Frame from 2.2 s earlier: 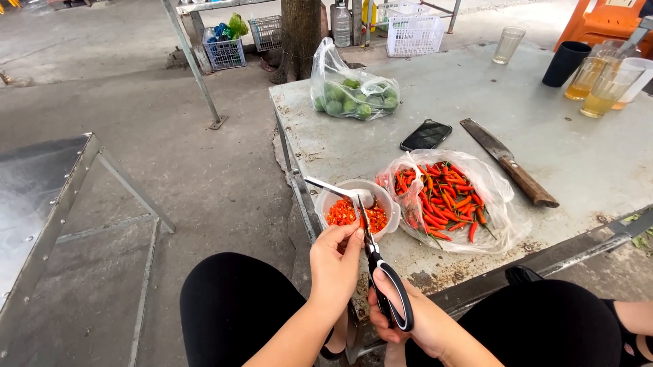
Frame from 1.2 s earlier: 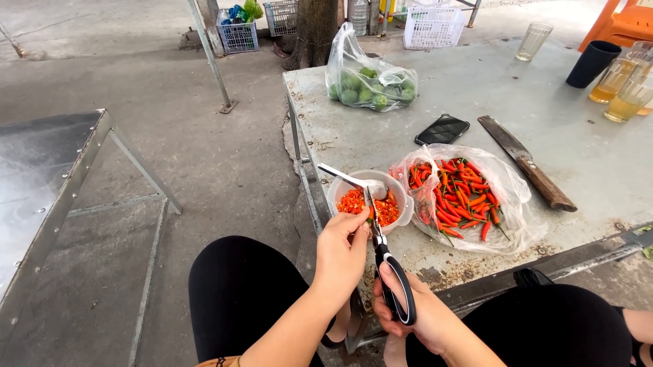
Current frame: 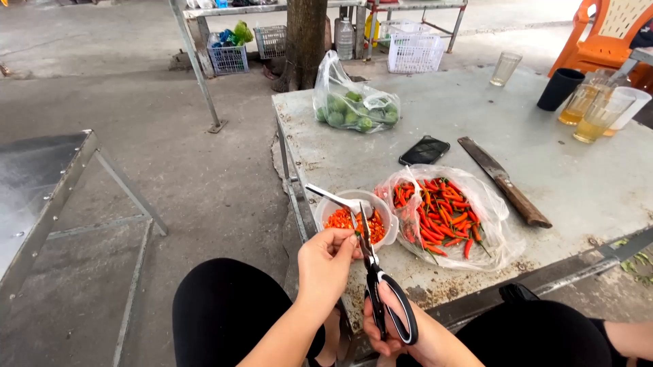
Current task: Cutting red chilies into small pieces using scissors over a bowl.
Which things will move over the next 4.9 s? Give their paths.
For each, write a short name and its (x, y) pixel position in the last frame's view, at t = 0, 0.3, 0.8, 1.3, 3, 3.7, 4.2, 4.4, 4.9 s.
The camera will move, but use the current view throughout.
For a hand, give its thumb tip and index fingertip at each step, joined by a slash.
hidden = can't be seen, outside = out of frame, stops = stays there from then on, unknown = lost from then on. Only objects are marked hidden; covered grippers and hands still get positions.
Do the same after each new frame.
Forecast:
black and white kitchen scissors: (372, 269) (373, 267) (372, 263) (375, 263) (533, 189) (531, 157) (612, 160) (596, 169) (583, 173)
clear plastic bag of red chilies: (442, 216) (442, 216) (442, 216) (442, 216) (442, 214) (443, 217) (455, 225) (452, 230) (448, 235)
right hand: (381, 283)/(366, 317) (378, 283)/(369, 316) (383, 288)/(370, 315) (382, 286)/(378, 316) (493, 220)/(506, 236) (495, 188)/(504, 185) (539, 186)/(553, 183) (534, 197)/(548, 192) (537, 203)/(547, 199)

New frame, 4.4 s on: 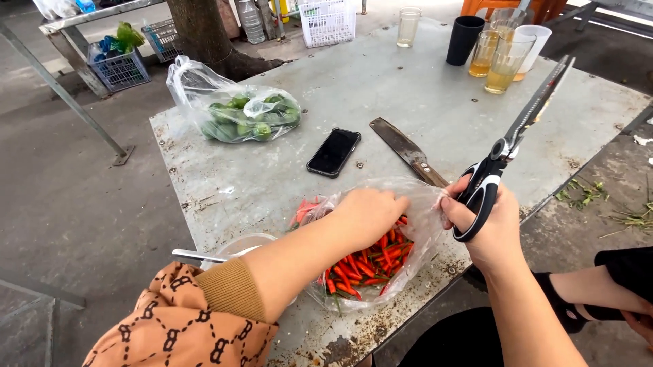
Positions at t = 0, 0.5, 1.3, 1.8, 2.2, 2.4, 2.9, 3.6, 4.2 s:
black and white kitchen scissors: (500, 155) (490, 159) (507, 172) (496, 228) (302, 314) (260, 363) (252, 360) stops
orange-red chili pepper: hidden hidden hidden (349, 253) (233, 299) (217, 314) (234, 338) stops
left hand: (390, 216)/(394, 207) (361, 231)/(358, 232) (361, 274)/(347, 272) (335, 269)/(340, 258) (226, 330)/(228, 313) (219, 347)/(215, 313) outside/(237, 339) outside/(241, 341) (233, 364)/(237, 335)
right hand: (443, 201)/(457, 191) (449, 204)/(459, 196) (462, 205)/(473, 199) (428, 248)/(448, 248) (293, 352)/outside outside outside outside outside

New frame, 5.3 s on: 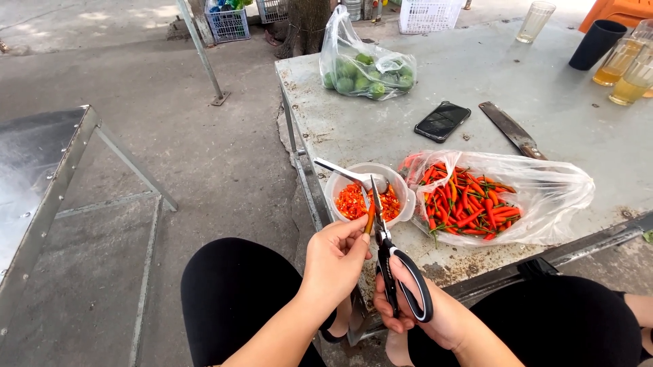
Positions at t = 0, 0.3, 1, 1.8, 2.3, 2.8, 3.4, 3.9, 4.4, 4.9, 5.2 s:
left hand: (366, 236)/(371, 217) (366, 236)/(371, 216) (366, 233)/(372, 214) (366, 230)/(369, 211) (364, 227)/(367, 209) (365, 226)/(368, 209) (362, 221)/(365, 207) (364, 220)/(366, 207) stops
right hand: (393, 258)/(378, 292) (388, 260)/(385, 294) (391, 258)/(378, 292) (391, 257)/(378, 294) (388, 255)/(378, 289) (388, 259)/(381, 295) (392, 260)/(378, 297) (389, 263)/(382, 300) stops

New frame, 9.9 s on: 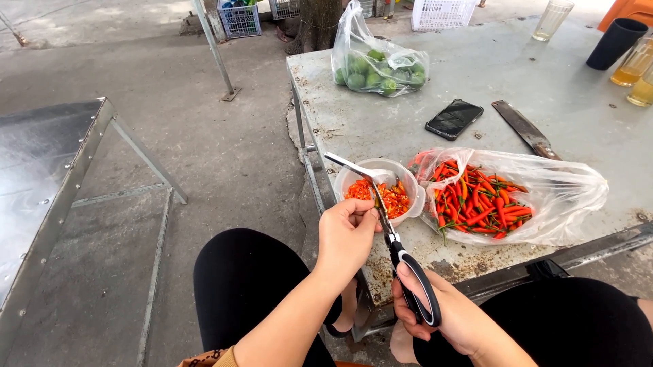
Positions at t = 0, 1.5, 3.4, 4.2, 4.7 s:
black and white kitchen scissors: (394, 245) (399, 244) (581, 227) (555, 243) (556, 242)
left hand: (374, 212)/(379, 208) (375, 208)/(373, 208) (196, 250)/(195, 236) (480, 198)/(514, 197) (492, 188)/(504, 186)
right hand: (399, 266)/(397, 297) (410, 269)/(401, 296) (567, 252)/(525, 266) (540, 268)/(515, 278) (541, 266)/(514, 279)

